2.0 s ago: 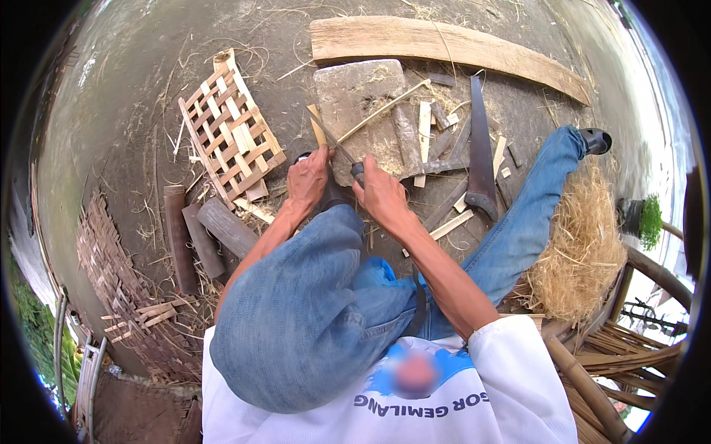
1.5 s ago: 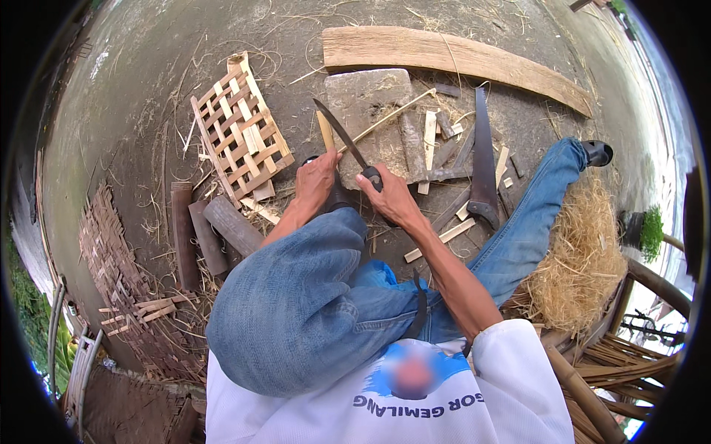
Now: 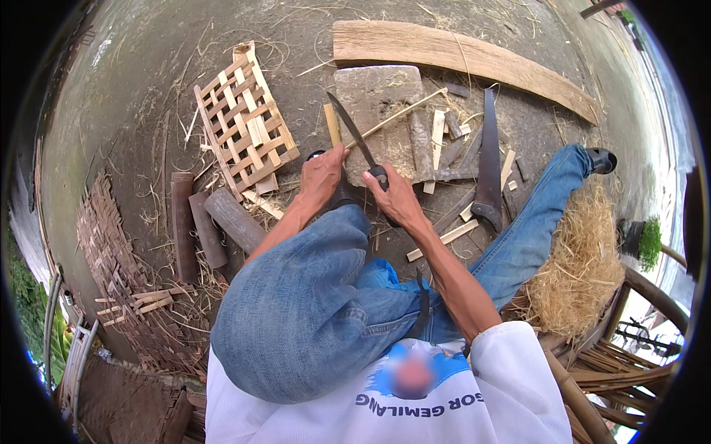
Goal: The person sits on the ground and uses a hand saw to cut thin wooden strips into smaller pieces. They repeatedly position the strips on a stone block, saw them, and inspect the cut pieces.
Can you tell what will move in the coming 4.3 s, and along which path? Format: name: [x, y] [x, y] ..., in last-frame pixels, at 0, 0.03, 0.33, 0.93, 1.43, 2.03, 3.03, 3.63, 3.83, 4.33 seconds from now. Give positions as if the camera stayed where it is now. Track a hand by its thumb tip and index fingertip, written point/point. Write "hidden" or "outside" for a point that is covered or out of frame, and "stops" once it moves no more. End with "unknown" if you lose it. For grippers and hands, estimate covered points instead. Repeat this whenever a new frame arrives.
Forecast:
right hand: [365, 177]/[376, 180] [365, 177]/[376, 179] [364, 173]/[375, 176] [365, 174]/[376, 177] [364, 174]/[376, 177] [365, 174]/[376, 177] [366, 173]/[384, 169] [368, 177]/[378, 158] [368, 178]/[377, 161] [367, 178]/[377, 165]

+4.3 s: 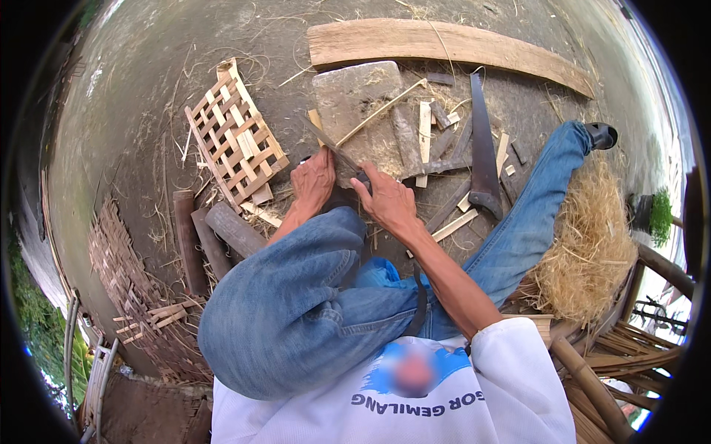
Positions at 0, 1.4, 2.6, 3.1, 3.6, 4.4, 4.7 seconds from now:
black-handled knife: [347, 161] [347, 151] [344, 147] [394, 131] [398, 143] [426, 151] [410, 172]
long bamboo strip: [378, 112] [378, 112] [379, 112] [425, 115] [425, 122] [412, 109] [410, 107]
left hand: [330, 154]/[326, 152] [332, 152]/[323, 161] [333, 153]/[323, 160] [378, 137]/[362, 140] [377, 141]/[365, 143] [371, 139]/[365, 134] [369, 143]/[369, 130]
right hand: [356, 183]/[366, 169] [358, 176]/[361, 164] [353, 168]/[359, 148] [398, 161]/[408, 137] [401, 172]/[407, 151] [421, 181]/[419, 183] [410, 197]/[419, 191]

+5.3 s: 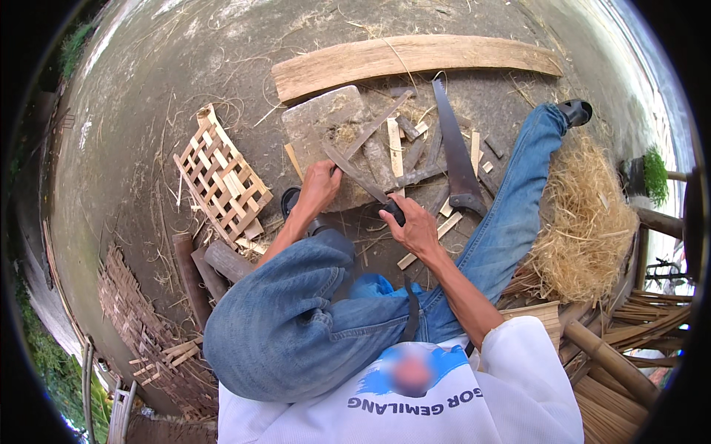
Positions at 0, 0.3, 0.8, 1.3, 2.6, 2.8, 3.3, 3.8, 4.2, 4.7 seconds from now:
black-handled knife: [368, 186] [393, 168] [444, 159] [414, 194] [411, 205] stops
long bamboo strip: [372, 127] [373, 131] [369, 146] [310, 121] [338, 124] [330, 117] [335, 117] [344, 114] [346, 115] [355, 113]
short bamboo strip: [421, 175] [421, 175] [421, 175] [421, 175] [431, 163] [431, 159] [426, 152] [418, 147] [392, 126] [362, 111]
left hand: [343, 165]/[342, 163] [346, 167]/[343, 159] [325, 183]/[323, 177] [297, 163]/[304, 171] [326, 176]/[322, 168] [318, 171]/[319, 178] [319, 173]/[324, 182] [329, 177]/[332, 178] [334, 179]/[339, 173] [338, 180]/[343, 175]
right hand: [386, 210]/[394, 196] [400, 198]/[412, 186] [427, 182]/[440, 174] [402, 227]/[413, 212] [419, 167]/[424, 170] [422, 165]/[425, 167] [431, 146]/[417, 160] [411, 154]/[418, 153] [386, 151]/[388, 141] [355, 137]/[356, 124]

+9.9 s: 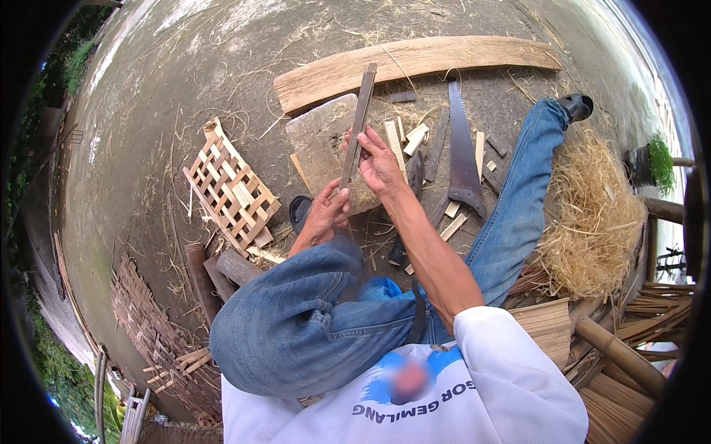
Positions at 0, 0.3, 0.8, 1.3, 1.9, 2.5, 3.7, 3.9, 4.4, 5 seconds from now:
long bamboo strip: [357, 128] [357, 128] [357, 126] [355, 130] [328, 148] [343, 148] [361, 138] [361, 139] [361, 141] [365, 142]
short bamboo strip: [362, 115] [362, 116] [360, 113] [360, 119] [438, 169] [427, 171] [370, 126] [369, 127] [370, 131] [373, 133]
left hand: [346, 192]/[347, 181] [346, 192]/[347, 183] [342, 194]/[343, 194] [343, 196]/[342, 194] [318, 189]/[336, 188] [325, 189]/[342, 191] [339, 191]/[354, 189] stops
right hand: [359, 136]/[359, 123] [360, 136]/[359, 123] [358, 137]/[357, 123] [360, 139]/[360, 128] [439, 179]/[442, 170] [419, 191]/[430, 186] [360, 148]/[361, 148] [362, 150]/[361, 152] [363, 151]/[362, 152] [368, 151]/[366, 152]

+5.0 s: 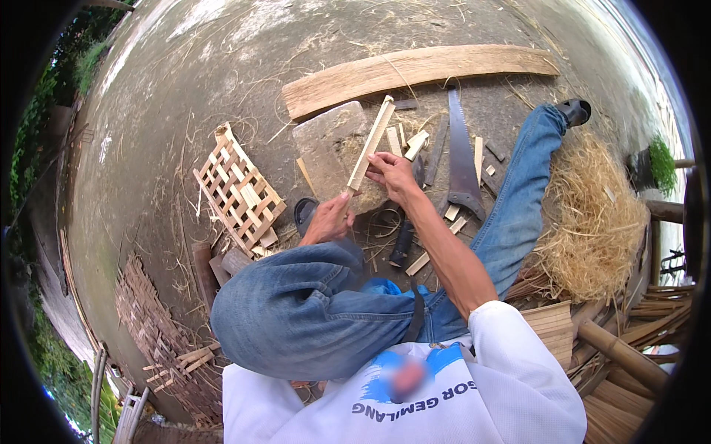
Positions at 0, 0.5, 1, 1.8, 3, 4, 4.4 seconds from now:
long bamboo strip: [368, 147] [384, 145] [376, 145] [373, 131] [337, 130] stops
short bamboo strip: [375, 139] [389, 137] [381, 136] [380, 124] [429, 190] stops
hand saw: [462, 161] [462, 161] [462, 161] [462, 161] [462, 160] [466, 125] [347, 179]
left hand: [345, 195]/[359, 194] [352, 193]/[355, 192] [350, 192]/[344, 177] [342, 190]/[344, 170] [307, 181]/[310, 164] stops
right hand: [370, 155]/[368, 157] [383, 155]/[376, 150] [375, 147]/[370, 149] [371, 134]/[366, 137] [455, 205]/[468, 189] [470, 170]/[475, 176] [386, 217]/[384, 204]

